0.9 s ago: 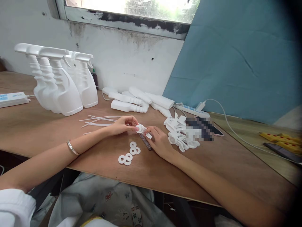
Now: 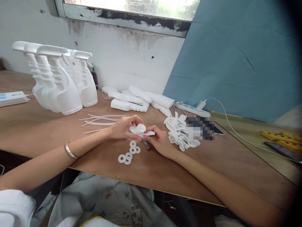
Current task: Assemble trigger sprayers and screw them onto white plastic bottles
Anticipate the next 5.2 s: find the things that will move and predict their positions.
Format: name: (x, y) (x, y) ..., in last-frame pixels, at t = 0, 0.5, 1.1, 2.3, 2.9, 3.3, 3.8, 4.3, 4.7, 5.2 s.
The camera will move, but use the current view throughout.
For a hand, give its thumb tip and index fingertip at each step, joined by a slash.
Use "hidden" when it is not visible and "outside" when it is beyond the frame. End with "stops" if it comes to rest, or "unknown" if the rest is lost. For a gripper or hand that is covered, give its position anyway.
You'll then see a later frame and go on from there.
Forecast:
small screwdriver: (146, 144) (147, 126) (151, 125) stops
left hand: (142, 140)/(142, 125) (140, 135)/(137, 127) (140, 138)/(136, 131) (141, 143)/(137, 136) (141, 143)/(137, 137) (141, 142)/(136, 136) (142, 142)/(139, 133) (142, 142)/(139, 135) (140, 135)/(139, 129) (116, 128)/(115, 126)
right hand: (145, 136)/(145, 134) (150, 137)/(148, 128) (146, 140)/(141, 133) (142, 140)/(140, 135) (142, 140)/(139, 135) (142, 140)/(140, 135) (142, 140)/(139, 134) (142, 140)/(141, 135) (142, 140)/(141, 133) (142, 140)/(141, 132)

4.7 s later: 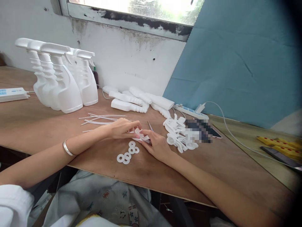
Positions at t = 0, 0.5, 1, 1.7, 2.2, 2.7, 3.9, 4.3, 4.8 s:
thin white dip tube: hidden hidden hidden (118, 113) (120, 97) (121, 100) (129, 92) (128, 93) (131, 93)
left hand: (140, 135)/(139, 129) (116, 128)/(115, 125) (114, 123)/(114, 123) (117, 114)/(118, 115) (120, 102)/(120, 99) (122, 97)/(124, 101) (139, 123)/(139, 122) stops

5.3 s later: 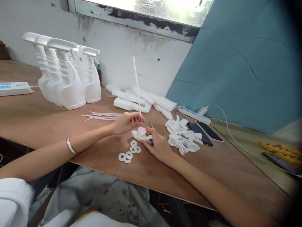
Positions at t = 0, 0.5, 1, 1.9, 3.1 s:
thin white dip tube: (138, 90) (150, 90) (158, 91) (164, 97) (157, 95)
left hand: (144, 123)/(143, 123) (145, 126)/(146, 127) (144, 129)/(144, 129) (144, 130)/(144, 131) (149, 127)/(151, 129)

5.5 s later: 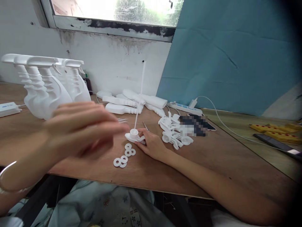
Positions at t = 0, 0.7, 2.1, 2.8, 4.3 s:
white trigger sprayer head: (134, 136) (134, 136) (139, 158) (140, 158) (144, 135)
thin white dip tube: (141, 96) (140, 96) (125, 119) (125, 119) (134, 119)
white plastic bottle: (119, 101) (122, 101) (101, 95) (100, 95) (110, 100)
left hand: (108, 117)/(110, 111) (108, 101)/(111, 97) (90, 101)/(86, 95) (89, 101)/(85, 95) (97, 100)/(99, 94)
right hand: (137, 142)/(137, 133) (137, 142)/(137, 132) (142, 159)/(146, 154) (142, 158)/(146, 153) (146, 133)/(148, 125)

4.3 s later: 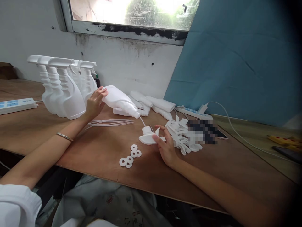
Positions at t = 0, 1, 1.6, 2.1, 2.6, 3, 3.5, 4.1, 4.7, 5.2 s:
white trigger sprayer head: (151, 137) (163, 135) (161, 139) (163, 139) (163, 136) stops
white plastic bottle: (119, 101) (129, 113) (126, 114) (126, 113) (128, 115) (126, 118) (125, 118) (126, 116) (125, 114) (125, 114)
left hand: (106, 100)/(109, 94) (118, 112)/(119, 105) (106, 99)/(107, 98) (109, 105)/(109, 95) (105, 101)/(109, 100) (109, 101)/(109, 104) (108, 108)/(115, 102) (114, 108)/(113, 99) (114, 106)/(117, 103) (108, 100)/(116, 100)
right hand: (154, 135)/(155, 128) (151, 135)/(158, 131) (152, 137)/(156, 137) (148, 139)/(156, 135) (150, 137)/(155, 133) (149, 138)/(156, 135) (148, 139)/(155, 136) (149, 138)/(155, 136) (151, 135)/(155, 133) (151, 135)/(155, 133)

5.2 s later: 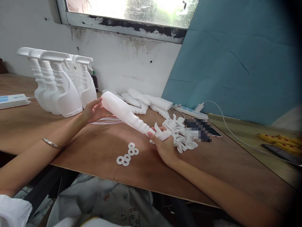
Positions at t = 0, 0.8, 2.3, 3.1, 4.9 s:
white trigger sprayer head: (160, 134) (160, 134) (157, 134) (155, 135) (91, 54)
white plastic bottle: (123, 112) (122, 114) (119, 116) (120, 117) (89, 95)
left hand: (105, 98)/(113, 97) (110, 106)/(115, 103) (101, 110)/(111, 97) (109, 117)/(114, 103) (101, 72)/(99, 65)
right hand: (149, 133)/(152, 131) (149, 133)/(152, 130) (147, 136)/(150, 132) (150, 129)/(148, 131) (147, 135)/(142, 140)

